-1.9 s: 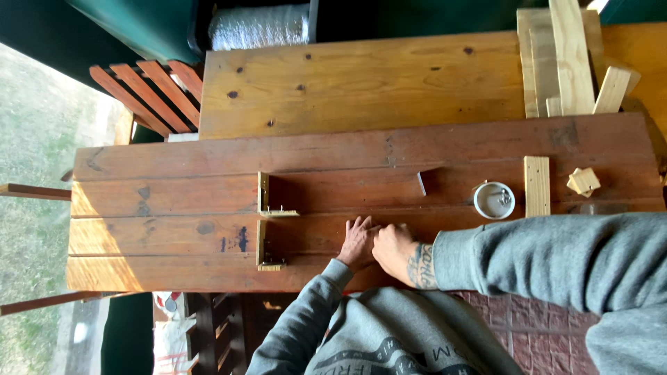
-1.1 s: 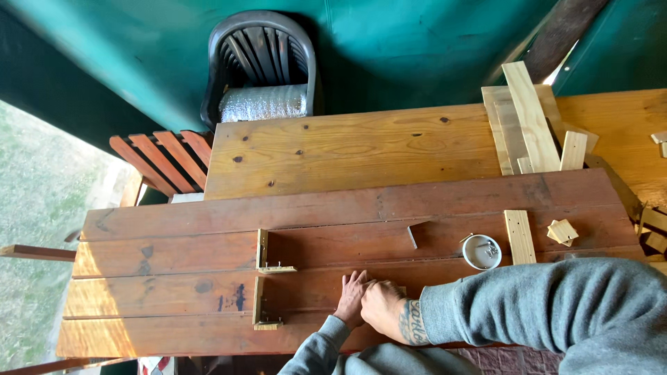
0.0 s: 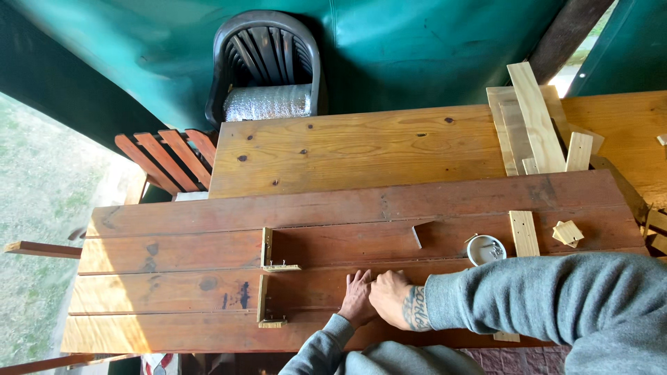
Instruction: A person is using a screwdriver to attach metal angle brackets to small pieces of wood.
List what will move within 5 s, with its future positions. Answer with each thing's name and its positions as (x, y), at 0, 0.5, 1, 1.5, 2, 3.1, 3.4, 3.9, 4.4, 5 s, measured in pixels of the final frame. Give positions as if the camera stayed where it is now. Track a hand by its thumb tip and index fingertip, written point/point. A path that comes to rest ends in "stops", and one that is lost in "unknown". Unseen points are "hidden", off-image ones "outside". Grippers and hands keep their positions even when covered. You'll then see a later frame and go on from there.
right hand: (382, 302)/(386, 303) (385, 307)/(394, 307) (383, 287)/(389, 287) (384, 294)/(390, 296) (388, 293)/(393, 296) (388, 287)/(394, 290) (385, 294)/(389, 298) (397, 296)/(406, 294) (390, 297)/(398, 297) (413, 300)/(388, 282)

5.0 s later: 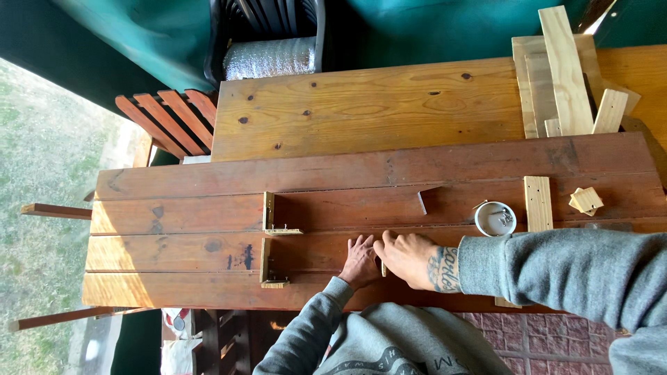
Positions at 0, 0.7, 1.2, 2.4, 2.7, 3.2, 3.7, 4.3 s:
right hand: (413, 265)/(388, 247) (416, 255)/(399, 242) (406, 256)/(408, 247) (401, 256)/(414, 260) (397, 254)/(409, 257) (391, 264)/(387, 254) (396, 263)/(405, 267) (392, 263)/(394, 260)

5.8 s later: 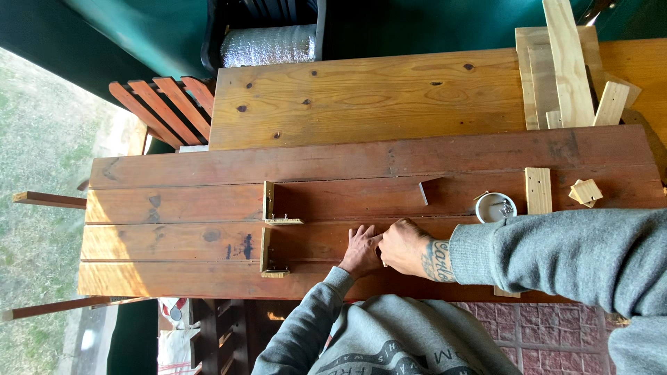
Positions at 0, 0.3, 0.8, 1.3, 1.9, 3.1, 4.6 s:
left hand: (388, 261)/(380, 248) (387, 261)/(379, 248) (386, 259)/(379, 248) (386, 261)/(378, 250) (387, 260)/(379, 248) (386, 263)/(380, 245) (397, 268)/(397, 234)
right hand: (392, 256)/(400, 254) (388, 254)/(389, 248) (393, 255)/(392, 248) (393, 251)/(387, 246) (388, 259)/(398, 255) (390, 253)/(403, 254) (435, 240)/(437, 240)

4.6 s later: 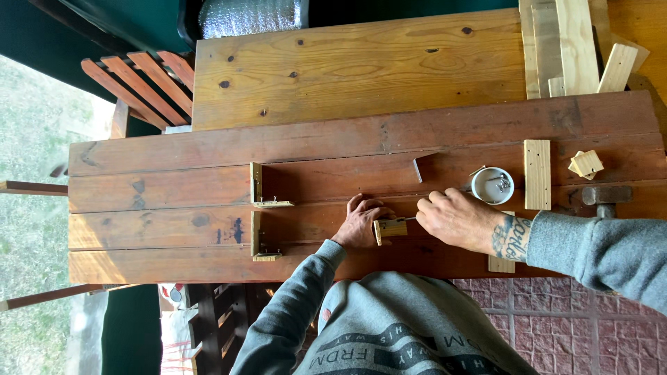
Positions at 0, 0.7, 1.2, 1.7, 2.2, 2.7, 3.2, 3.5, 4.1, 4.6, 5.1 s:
right hand: (431, 219)/(433, 219) (430, 220)/(433, 223) (425, 221)/(428, 223) (423, 220)/(426, 222) (425, 216)/(426, 217) (425, 216)/(430, 220) (434, 210)/(435, 212) (436, 210)/(438, 213) (426, 206)/(430, 210) (433, 212)/(438, 217) (423, 213)/(426, 217)

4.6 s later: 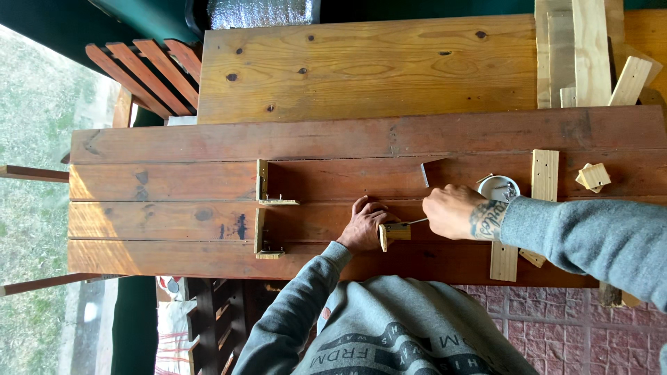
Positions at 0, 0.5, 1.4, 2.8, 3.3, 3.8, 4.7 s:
screwdriver: (424, 220) (411, 222) hidden (411, 228) (422, 227) (418, 224) (411, 219)
left hand: (393, 243)/(392, 221) (393, 240)/(395, 219) (358, 250)/(376, 208) (407, 228)/(400, 225) (403, 225)/(402, 223) (403, 227)/(397, 219) (405, 227)/(403, 224)
right hand: (438, 218)/(443, 223) (428, 219)/(430, 223) (416, 218)/(414, 209) (428, 239)/(429, 228) (427, 240)/(445, 223) (418, 243)/(423, 215) (421, 224)/(430, 226)

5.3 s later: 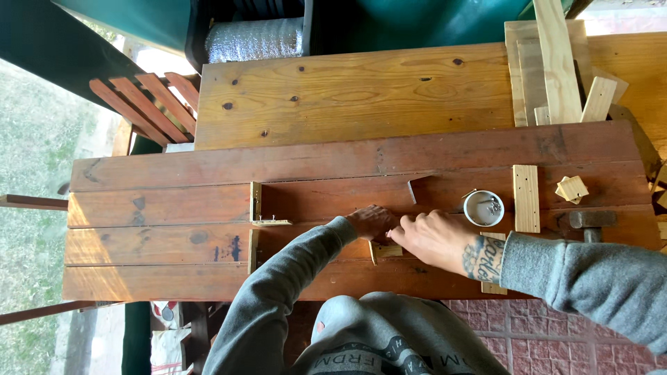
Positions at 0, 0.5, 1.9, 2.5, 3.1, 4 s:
left hand: (395, 243)/(389, 235) (395, 243)/(390, 238) (393, 242)/(395, 240) (394, 239)/(393, 236) (392, 240)/(394, 235) (391, 234)/(386, 220)
right hand: (408, 234)/(406, 231) (412, 230)/(410, 231) (421, 237)/(425, 227) (408, 234)/(415, 236) (417, 248)/(410, 240) (414, 237)/(397, 232)

